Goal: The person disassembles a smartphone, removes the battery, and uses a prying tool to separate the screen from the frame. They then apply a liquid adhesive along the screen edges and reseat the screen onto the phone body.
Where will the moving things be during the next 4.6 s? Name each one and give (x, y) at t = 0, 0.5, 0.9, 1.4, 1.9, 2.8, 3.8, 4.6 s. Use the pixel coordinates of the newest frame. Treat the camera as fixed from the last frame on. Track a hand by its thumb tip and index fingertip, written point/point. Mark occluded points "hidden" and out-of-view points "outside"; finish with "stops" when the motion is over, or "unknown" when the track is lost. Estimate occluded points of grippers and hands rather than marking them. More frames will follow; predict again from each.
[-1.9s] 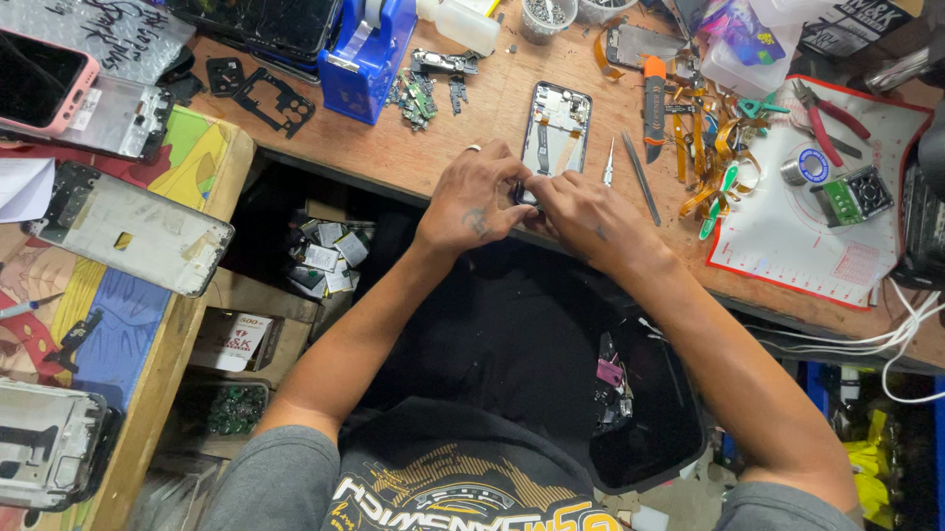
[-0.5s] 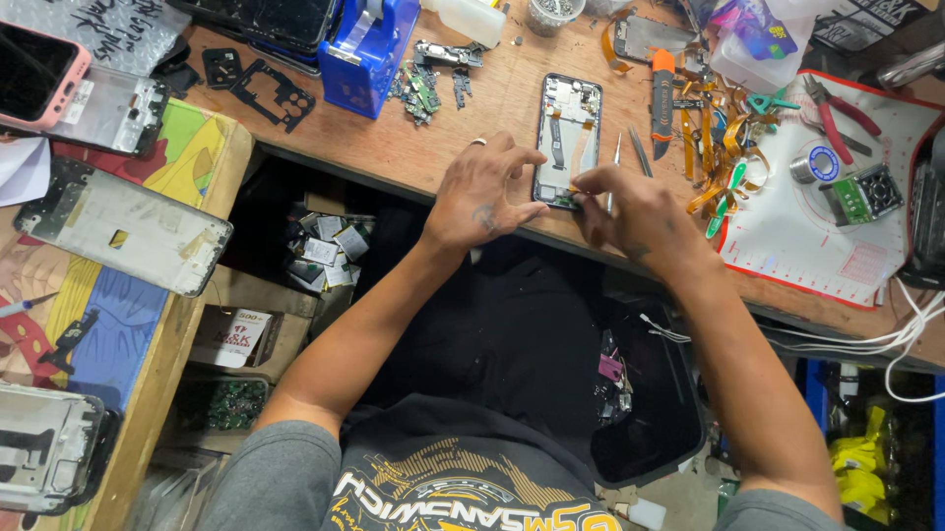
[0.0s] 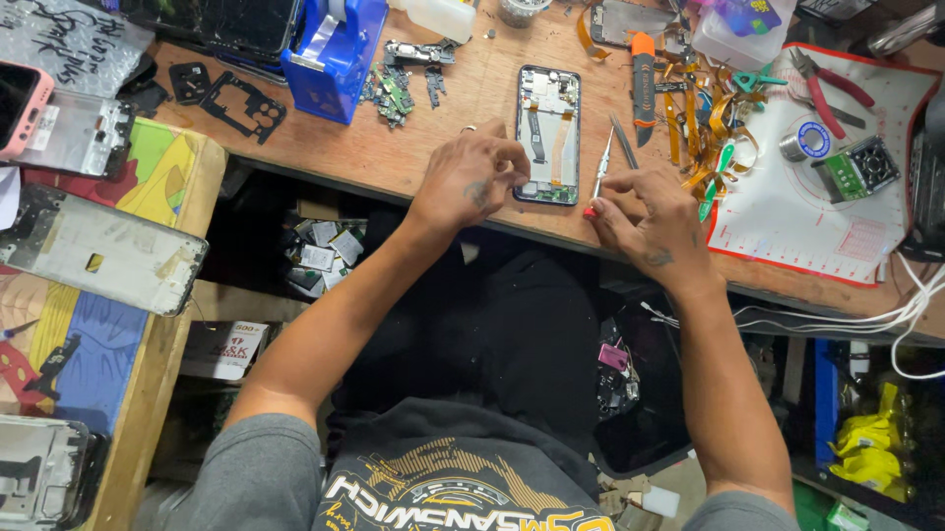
left hand: (522, 180)/(519, 176) (515, 173)/(519, 170) (514, 171)/(516, 172) (498, 179)/(514, 173) (498, 181)/(513, 168) (519, 180)/(524, 158) (516, 209)/(516, 174) (518, 204)/(515, 176)
right hand: (599, 202)/(612, 182) (593, 205)/(599, 186) (596, 222)/(609, 189) (589, 212)/(597, 187) (553, 197)/(551, 175) (548, 202)/(547, 189) (547, 198)/(543, 185) (539, 209)/(536, 187)

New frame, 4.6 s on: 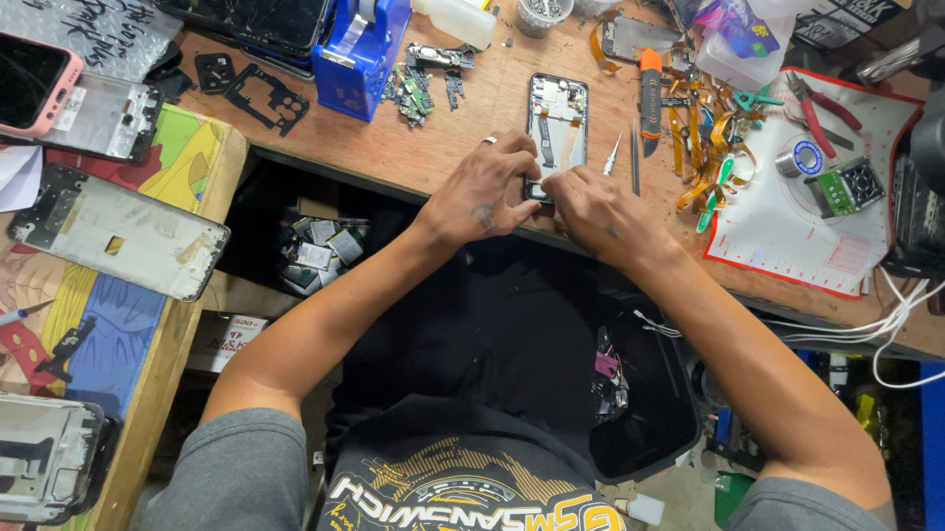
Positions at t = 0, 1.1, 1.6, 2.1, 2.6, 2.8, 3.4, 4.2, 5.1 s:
orange and black pry knife: (651, 100) (651, 100) (660, 95) (749, 134) (607, 241) (597, 244) (590, 246) stops
metal tweezers: (635, 159) (652, 159) (665, 169) stops
right hand: (553, 212)/(552, 190) (642, 179)/(651, 174) (657, 127)/(673, 114) (683, 151)/(696, 141) (576, 223)/(582, 208) (579, 222)/(577, 208) (568, 225)/(577, 205) (557, 227)/(572, 202) (562, 233)/(584, 219)

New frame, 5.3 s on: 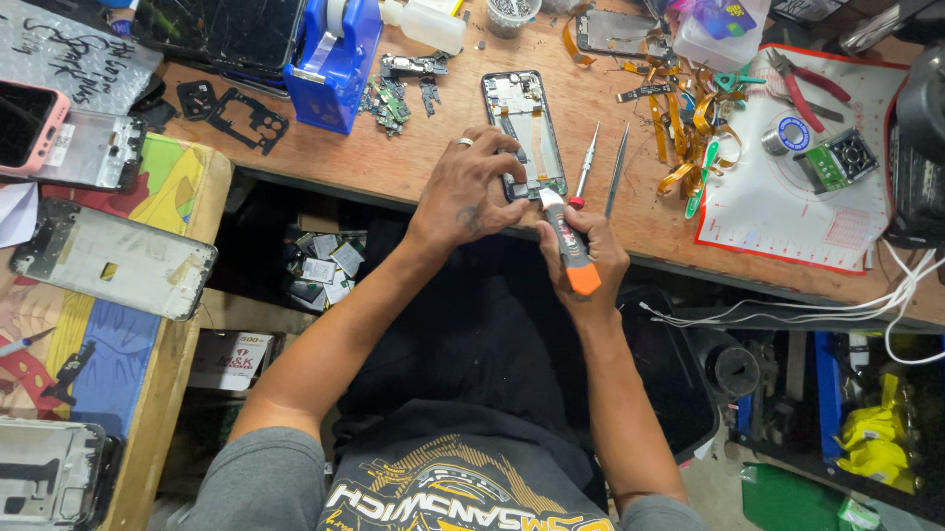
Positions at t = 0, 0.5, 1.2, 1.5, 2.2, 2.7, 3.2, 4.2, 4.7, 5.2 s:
orange and black pry knife: (569, 243) (595, 218) (596, 212) (594, 207) (586, 191) (570, 168) (545, 250) (535, 258) (591, 167) (580, 140)
small black speaker module: (520, 190) (520, 190) (520, 190) (520, 190) (520, 190) (520, 190) (514, 190) (516, 191) (497, 177) (489, 165)
left hand: (522, 203)/(517, 182) (521, 202)/(517, 180) (515, 209)/(513, 182) (512, 209)/(513, 183) (514, 212)/(514, 182) (509, 208)/(511, 180) (511, 209)/(513, 179) (512, 213)/(512, 181) (498, 187)/(497, 170) (486, 173)/(491, 152)
right hand: (542, 226)/(571, 215) (565, 206)/(579, 193) (561, 199)/(569, 196) (556, 196)/(567, 192) (550, 189)/(550, 190) (538, 175)/(548, 183) (523, 233)/(533, 205) (526, 240)/(529, 211) (591, 172)/(585, 131) (596, 146)/(583, 114)

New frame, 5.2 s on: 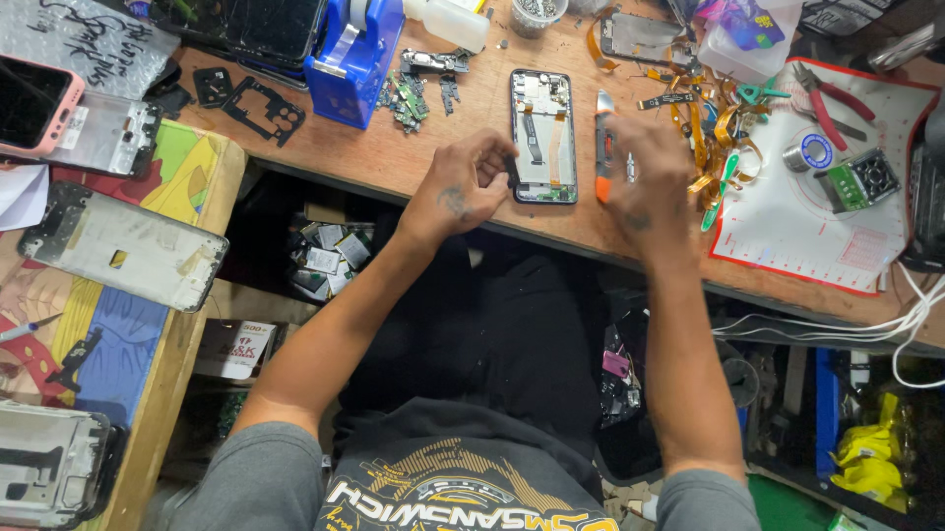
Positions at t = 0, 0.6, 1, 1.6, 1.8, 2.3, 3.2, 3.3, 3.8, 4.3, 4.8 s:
opened smartphone frame: (543, 137) (563, 132) (562, 133) (558, 139) stops
small black speaker module: (509, 168) (465, 115) (448, 94) stops
left hand: (506, 176)/(513, 155) (459, 115)/(468, 92) (506, 121)/(520, 100) (538, 180)/(536, 175) (541, 184)/(530, 181) (545, 187)/(527, 122) (546, 189)/(530, 129) (545, 190)/(538, 130) (548, 188)/(537, 168) (577, 173)/(578, 165) (567, 175)/(576, 155)
right hand: (619, 154)/(609, 122) (550, 197)/(567, 178) (594, 189)/(607, 153) (585, 177)/(593, 150) (593, 145)/(594, 126) (555, 152)/(567, 126) (603, 141)/(611, 131) (606, 158)/(612, 148) (598, 168)/(598, 160) stops

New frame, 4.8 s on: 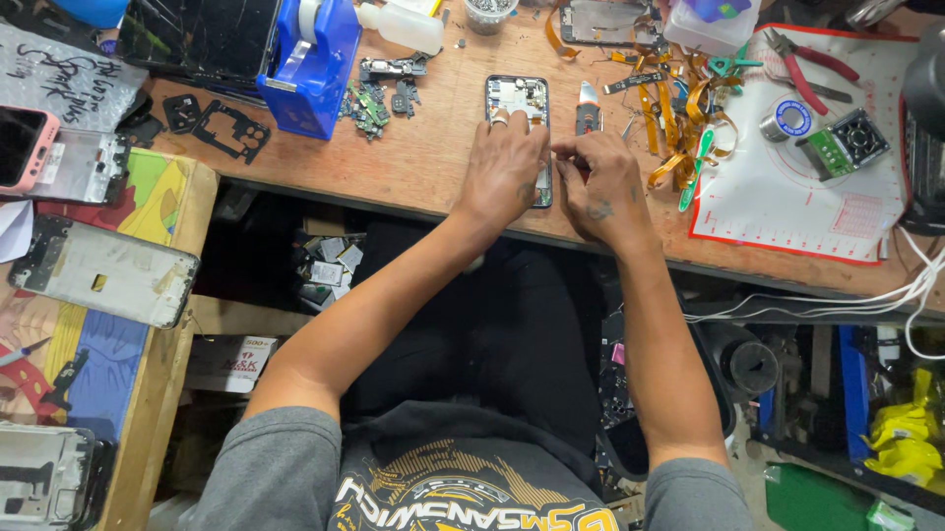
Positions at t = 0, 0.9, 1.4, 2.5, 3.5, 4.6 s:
opened smartphone frame: (518, 140) (484, 158) (491, 151) stops
orange and black pry knife: (588, 130) (596, 126) (577, 167) (567, 141) (591, 161) (589, 178)
left hand: (533, 172)/(538, 152) (518, 193)/(503, 153) (535, 213)/(494, 134) (535, 213)/(496, 136) (536, 210)/(499, 134) (536, 216)/(509, 148)
right hand: (562, 161)/(560, 149) (607, 140)/(606, 115) (562, 173)/(563, 159) (573, 133)/(555, 122) (576, 179)/(590, 161) (571, 193)/(578, 175)

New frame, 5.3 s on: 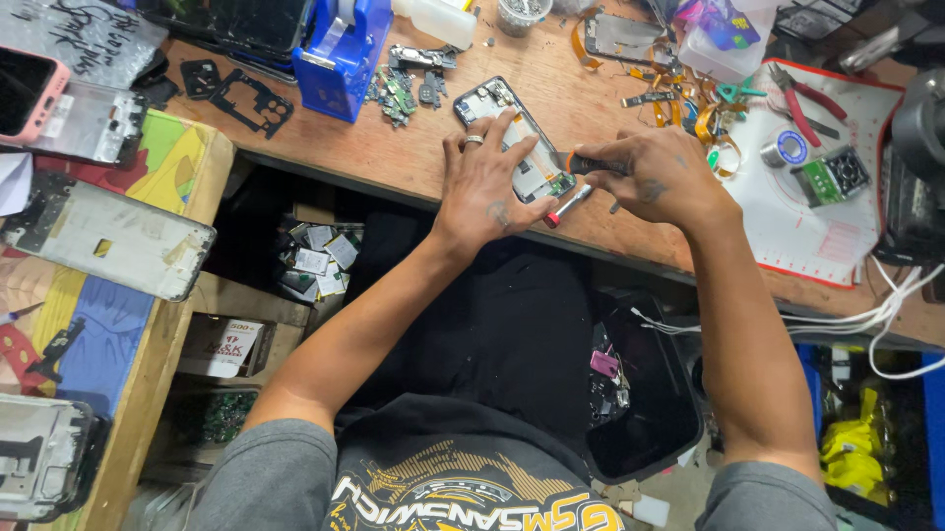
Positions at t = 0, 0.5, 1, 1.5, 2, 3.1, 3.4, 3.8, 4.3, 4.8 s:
opened smartphone frame: (514, 142) (513, 141) (512, 140) (513, 136) (509, 131) (502, 129) stops
orange and black pry knife: (605, 165) (618, 170) (604, 172) (617, 151) (606, 132) (627, 122) stops
small red-capped screwdriver: (579, 196) (579, 196) (579, 196) (579, 196) (579, 196) (594, 174) (597, 168) (607, 147) stops
left hand: (552, 209)/(530, 139) (552, 206)/(532, 137) (550, 208)/(528, 140) (537, 206)/(530, 138) (533, 164)/(528, 158) (541, 170)/(534, 153) (541, 176)/(538, 138) (527, 162)/(524, 159) (534, 157)/(535, 148) (532, 176)/(533, 151)
right hand: (586, 179)/(584, 151) (588, 180)/(595, 168) (590, 185)/(594, 167) (595, 165)/(594, 135) (575, 154)/(577, 145) (569, 158)/(571, 148) (571, 172)/(571, 162) (581, 176)/(578, 159) (552, 191)/(549, 172) (509, 208)/(536, 161)

